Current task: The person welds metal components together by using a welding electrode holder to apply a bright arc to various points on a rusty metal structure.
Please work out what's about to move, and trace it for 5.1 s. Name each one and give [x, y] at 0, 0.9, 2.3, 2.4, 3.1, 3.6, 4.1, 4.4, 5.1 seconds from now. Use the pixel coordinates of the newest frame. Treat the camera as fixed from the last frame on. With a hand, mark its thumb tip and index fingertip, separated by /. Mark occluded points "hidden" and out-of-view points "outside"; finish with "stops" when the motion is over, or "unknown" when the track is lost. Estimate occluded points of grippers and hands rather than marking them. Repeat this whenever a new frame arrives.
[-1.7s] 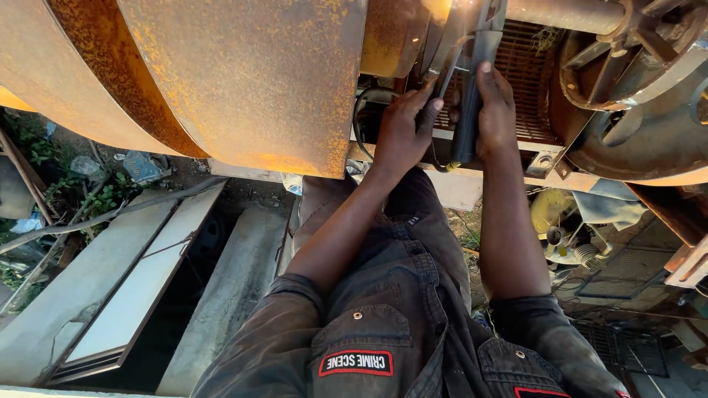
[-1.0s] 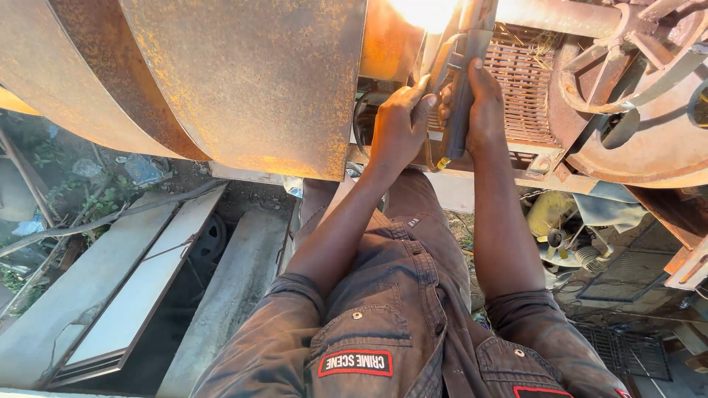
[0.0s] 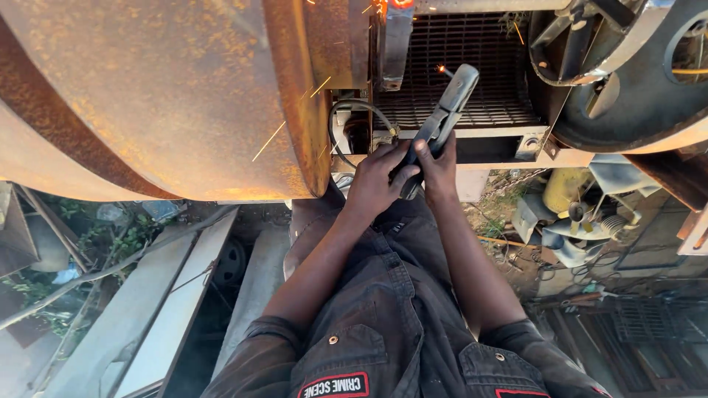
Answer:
welding electrode holder: [440, 124] [483, 129] [649, 228] [632, 218] [580, 181] [563, 222] [558, 326] [551, 310] [538, 283]
short electrode stub: [446, 71] [499, 66] hidden hidden hidden hidden hidden hidden hidden
left hand: [419, 168]/[409, 139] [394, 248]/[402, 223] [353, 210]/[355, 190] [354, 210]/[356, 189] [363, 211]/[366, 191] [355, 214]/[359, 195] [349, 235]/[356, 219] [344, 255]/[352, 242] [393, 234]/[397, 228]
right hand: [419, 141]/[438, 122] [500, 132]/[469, 130] [625, 238]/[637, 219] [608, 218]/[622, 210] [568, 185]/[599, 185] [569, 220]/[569, 209] [580, 337]/[584, 312] [537, 354]/[548, 337] [504, 285]/[532, 278]

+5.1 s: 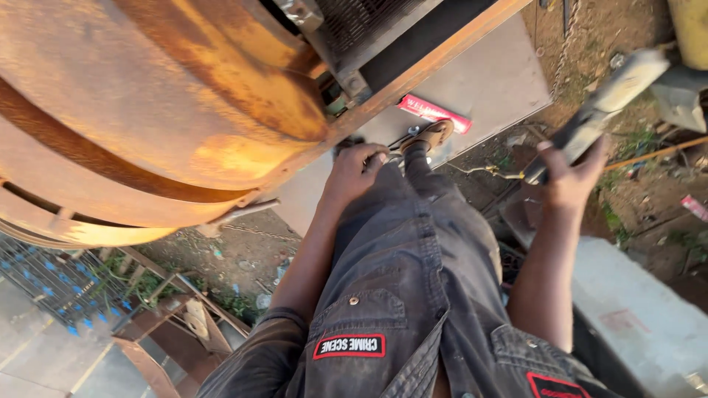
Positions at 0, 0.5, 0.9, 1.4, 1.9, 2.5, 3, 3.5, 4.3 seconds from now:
welding electrode holder: [592, 119] [516, 120] [507, 122] [497, 120] [495, 117] [494, 125] [480, 137] [478, 134] [533, 125]
short electrode stub: hidden hidden [542, 98] [529, 96] [517, 93] hidden hidden hidden hidden
long welding electrode rod: hidden hidden hidden hidden hidden hidden hidden [416, 128] [450, 124]
left hand: [383, 156]/[387, 150] [412, 120]/[412, 119] [377, 120]/[376, 120] [367, 100]/[365, 101] [373, 110]/[373, 107] [366, 114]/[367, 110] [372, 117]/[375, 111] [421, 130]/[428, 120] [498, 114]/[494, 113]
right hand: [548, 147]/[586, 120] [490, 132]/[511, 119] [478, 130]/[501, 125] [468, 130]/[491, 124] [469, 128]/[489, 125] [466, 136]/[488, 133] [456, 149]/[476, 144] [468, 151]/[474, 138] [531, 154]/[523, 140]

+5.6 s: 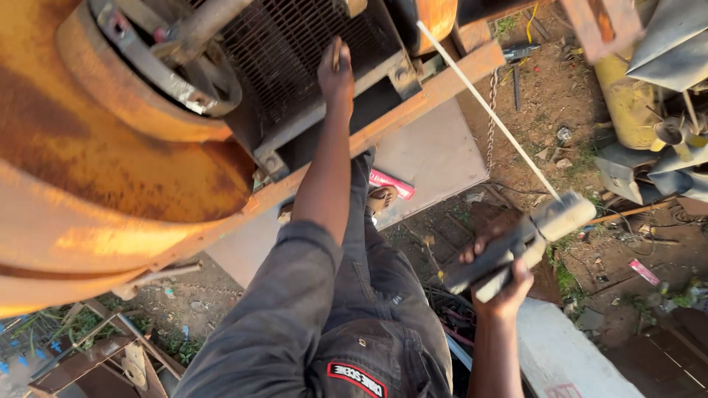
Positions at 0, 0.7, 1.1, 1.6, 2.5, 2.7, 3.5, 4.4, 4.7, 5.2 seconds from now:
welding electrode holder: [522, 241] [509, 192] [512, 194] [558, 185] [501, 149] [484, 138] [433, 92] [418, 96] [417, 97] [421, 104]
long welding electrode rod: [489, 113] [433, 77] [428, 76] [494, 44] [419, 15] [407, 2] outside [334, 15] [333, 18] [341, 31]
large rusty pulley wheel: [434, 17] [434, 17] [434, 17] [436, 14] [427, 1] [431, 3] outside outside outside [436, 10]
metal shaft with spoked rings: [210, 20] [254, 10] [251, 15] [244, 29] [233, 75] [238, 76] [245, 48] [249, 65] [249, 59] [239, 77]
left hand: [346, 47]/[338, 40] [364, 33]/[362, 37] [361, 25]/[361, 24] [441, 48]/[411, 27] [435, 29]/[412, 28] [438, 31]/[417, 33] [444, 54]/[428, 46] [445, 65]/[425, 55] [443, 66]/[421, 48] [440, 69]/[417, 59]
right hand: [522, 265]/[497, 233] [479, 214]/[490, 185] [473, 214]/[498, 180] [493, 221]/[541, 167] [434, 207]/[486, 149] [420, 207]/[476, 144] [394, 158]/[434, 96] [385, 155]/[420, 98] [387, 160]/[420, 106] [392, 164]/[424, 105]

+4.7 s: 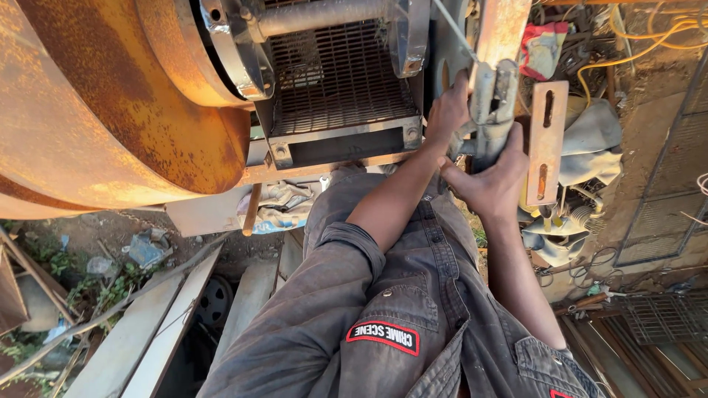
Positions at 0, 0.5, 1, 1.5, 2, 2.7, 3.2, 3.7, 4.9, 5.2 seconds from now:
welding electrode holder: [491, 119] [489, 125] [503, 131] [512, 117] [498, 119] [502, 110] [499, 112] [499, 114] [516, 115] [506, 119]
long welding electrode rod: [454, 27] [450, 39] [463, 43] [473, 34] [453, 33] [459, 28] [459, 30] [455, 30] [481, 35] [467, 38]
large rusty pulley wheel: [487, 31] [483, 43] [482, 51] [481, 51] [482, 48] stops
metal shaft with spoked rings: [330, 13] [320, 26] [314, 27] [323, 21] stops
left hand: [478, 94]/[466, 71] [478, 96]/[461, 79] [479, 98]/[461, 76] [477, 102]/[458, 75] [471, 106]/[456, 78] [471, 107]/[457, 77] [471, 105]/[458, 77] [469, 112]/[460, 75] [477, 105]/[460, 75] [479, 103]/[459, 74]
right hand: [445, 159]/[488, 126] [443, 164]/[487, 126] [450, 168]/[499, 133] [459, 161]/[509, 123] [451, 161]/[498, 124] [454, 157]/[498, 121] [451, 157]/[499, 126] [451, 158]/[500, 122] [469, 151]/[509, 117] [456, 156]/[500, 121]

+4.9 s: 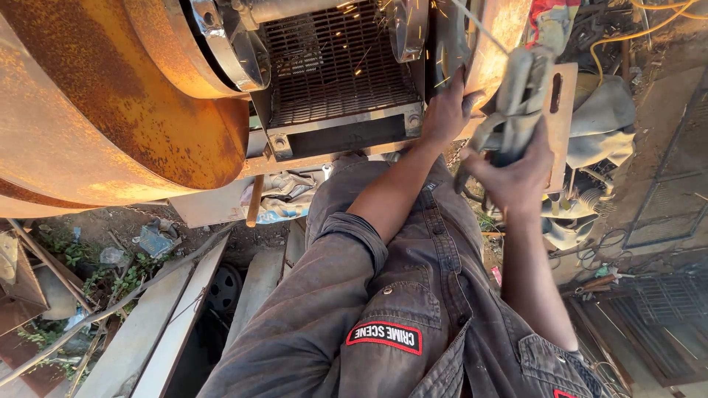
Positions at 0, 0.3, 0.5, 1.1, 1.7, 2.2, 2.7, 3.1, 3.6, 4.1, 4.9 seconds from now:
welding electrode holder: [518, 111] [507, 115] [507, 115] [504, 114] [507, 109] [506, 110] [504, 108] [503, 105] stops
long welding electrode rod: [480, 25] [465, 30] [464, 29] [458, 28] [461, 23] [460, 23] [458, 24] [457, 23] [458, 17] stops
large rusty pulley wheel: [487, 33] [489, 30] [489, 30] [487, 29] [489, 25] [489, 23] [489, 21] [490, 20] [491, 16] stops
left hand: [478, 95]/[460, 63] [481, 93]/[459, 62] [481, 93]/[459, 61] [480, 91]/[461, 64] [482, 94]/[458, 63] [481, 93]/[458, 63] [473, 95]/[460, 60] [471, 96]/[461, 60] [465, 99]/[460, 61] [473, 94]/[461, 61] [470, 93]/[462, 66]
right hand: [468, 150]/[511, 112] [455, 155]/[501, 117] [455, 156]/[499, 119] [454, 154]/[495, 120] [456, 150]/[499, 112] [456, 150]/[498, 116] [454, 150]/[494, 117] [453, 148]/[494, 113] [455, 144]/[496, 111] stops

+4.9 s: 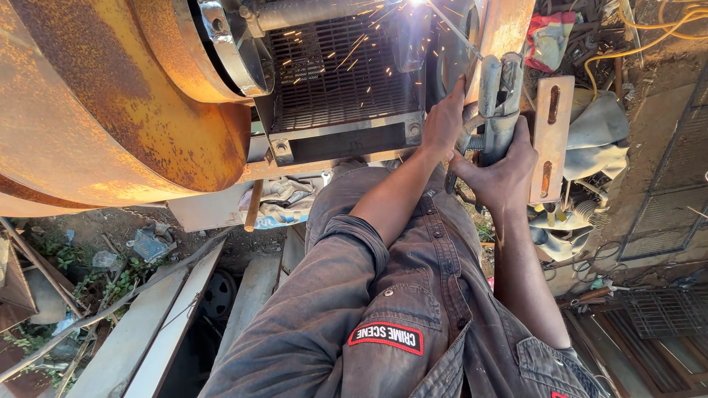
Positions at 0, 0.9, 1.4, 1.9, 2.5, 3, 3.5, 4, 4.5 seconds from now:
left hand: [469, 103]/[461, 77] [458, 102]/[460, 72] [462, 99]/[461, 76] [461, 103]/[460, 74] [454, 116]/[458, 78] [458, 109]/[458, 76] [458, 105]/[459, 77] [457, 108]/[459, 78] [463, 111]/[465, 78]
right hand: [452, 151]/[492, 117] [454, 151]/[493, 117] [450, 148]/[491, 113] [450, 148]/[490, 107] [449, 144]/[489, 110] [449, 144]/[491, 104] [451, 140]/[497, 98] stops

